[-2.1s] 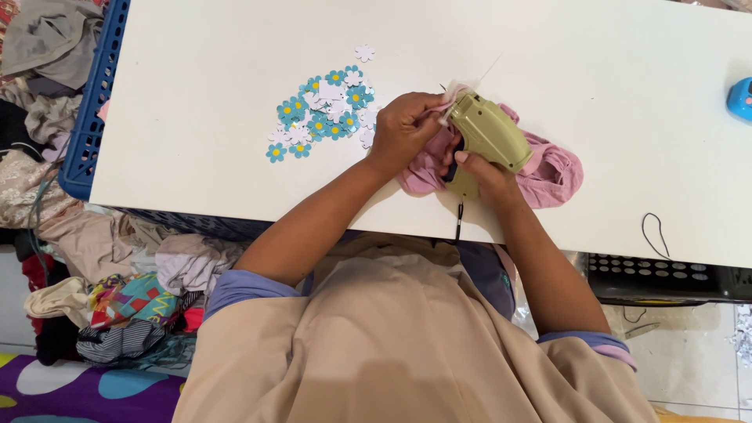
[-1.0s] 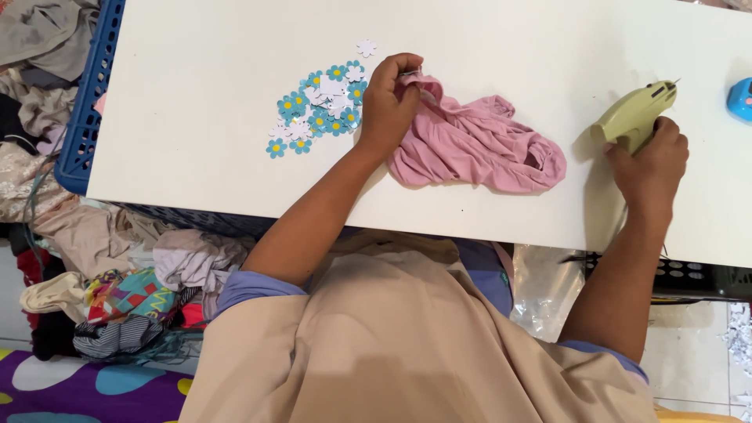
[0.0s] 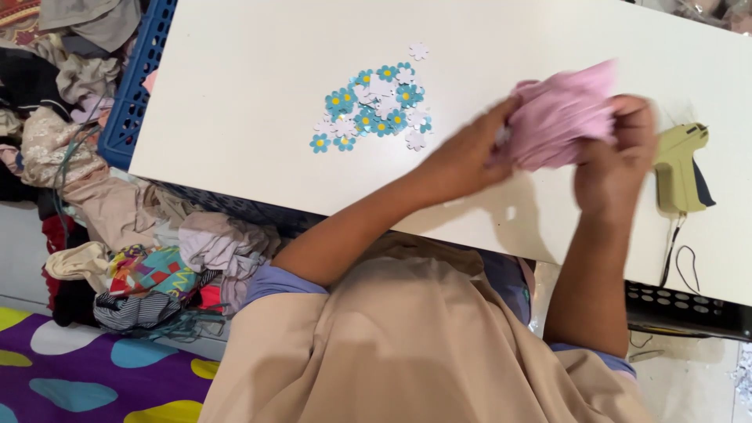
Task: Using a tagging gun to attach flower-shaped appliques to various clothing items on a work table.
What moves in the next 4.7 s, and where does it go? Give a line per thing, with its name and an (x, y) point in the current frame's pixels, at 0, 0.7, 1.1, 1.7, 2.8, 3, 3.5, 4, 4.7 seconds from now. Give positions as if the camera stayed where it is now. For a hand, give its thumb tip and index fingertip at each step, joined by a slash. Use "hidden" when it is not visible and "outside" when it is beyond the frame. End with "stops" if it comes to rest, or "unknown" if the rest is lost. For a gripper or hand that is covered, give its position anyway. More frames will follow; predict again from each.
rose pink underwear: (562, 115) (483, 60) hidden hidden hidden hidden hidden hidden hidden
pale lilac-white underwear: (220, 244) (220, 244) (220, 244) (213, 250) (565, 124) (544, 136) (554, 113) (539, 184) (566, 148)
left hand: (516, 165)/(517, 99) (408, 204)/(407, 148) (106, 210)/(71, 196) (183, 219)/(179, 225) (506, 110)/(504, 123) (533, 102)/(556, 74) (549, 94)/(541, 9) (538, 124)/(531, 133) (508, 76)/(505, 94)
right hand: (579, 146)/(607, 118) (514, 82)/(509, 33) unknown

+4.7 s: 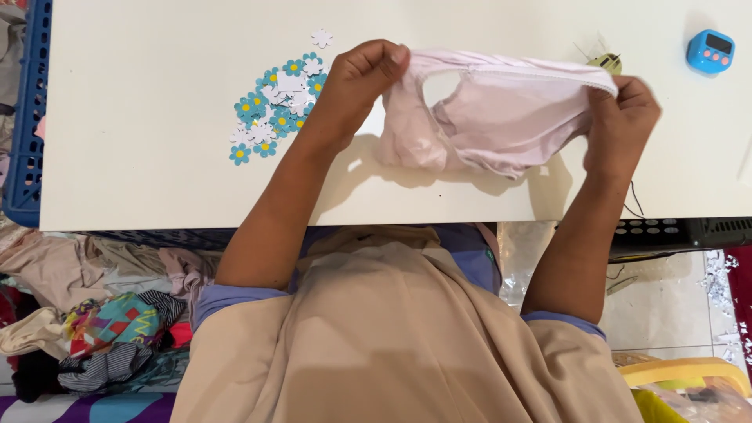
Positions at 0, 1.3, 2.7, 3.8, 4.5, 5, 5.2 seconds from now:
olive green tagging gun: (605, 65) (605, 65) (605, 65) (605, 65) (606, 82) (464, 154) (466, 154)
pale lilac-white underwear: (493, 112) (512, 141) (471, 125) (472, 160) (469, 156) (422, 149) (421, 150)
left hand: (406, 55)/(410, 73) (455, 166)/(444, 165) (419, 107)/(426, 82) (424, 134)/(428, 135) (416, 116)/(416, 117) (410, 112)/(414, 111) (409, 113)/(414, 110)
right hand: (592, 79)/(596, 86) (619, 78)/(610, 78) (500, 155)/(515, 135) (524, 129)/(527, 127) (591, 118)/(590, 98) (478, 185)/(445, 155) (475, 188)/(442, 159)

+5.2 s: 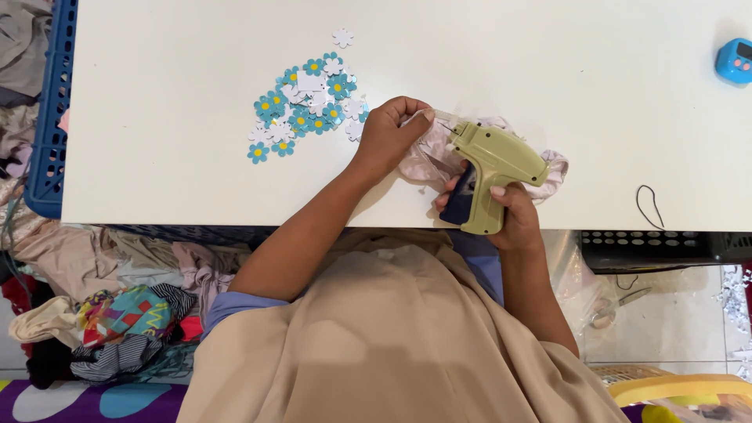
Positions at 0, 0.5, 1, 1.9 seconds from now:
olive green tagging gun: (491, 165) (481, 163) (472, 143) (490, 133)
pale lilac-white underwear: (437, 155) (533, 177) (530, 169) (532, 153)
left hand: (427, 117)/(432, 114) (434, 124)/(434, 119) (429, 118)/(425, 102) (441, 133)/(444, 110)
right hand: (492, 195)/(459, 164) (478, 186)/(451, 155) (455, 155)/(461, 125) (454, 153)/(464, 125)

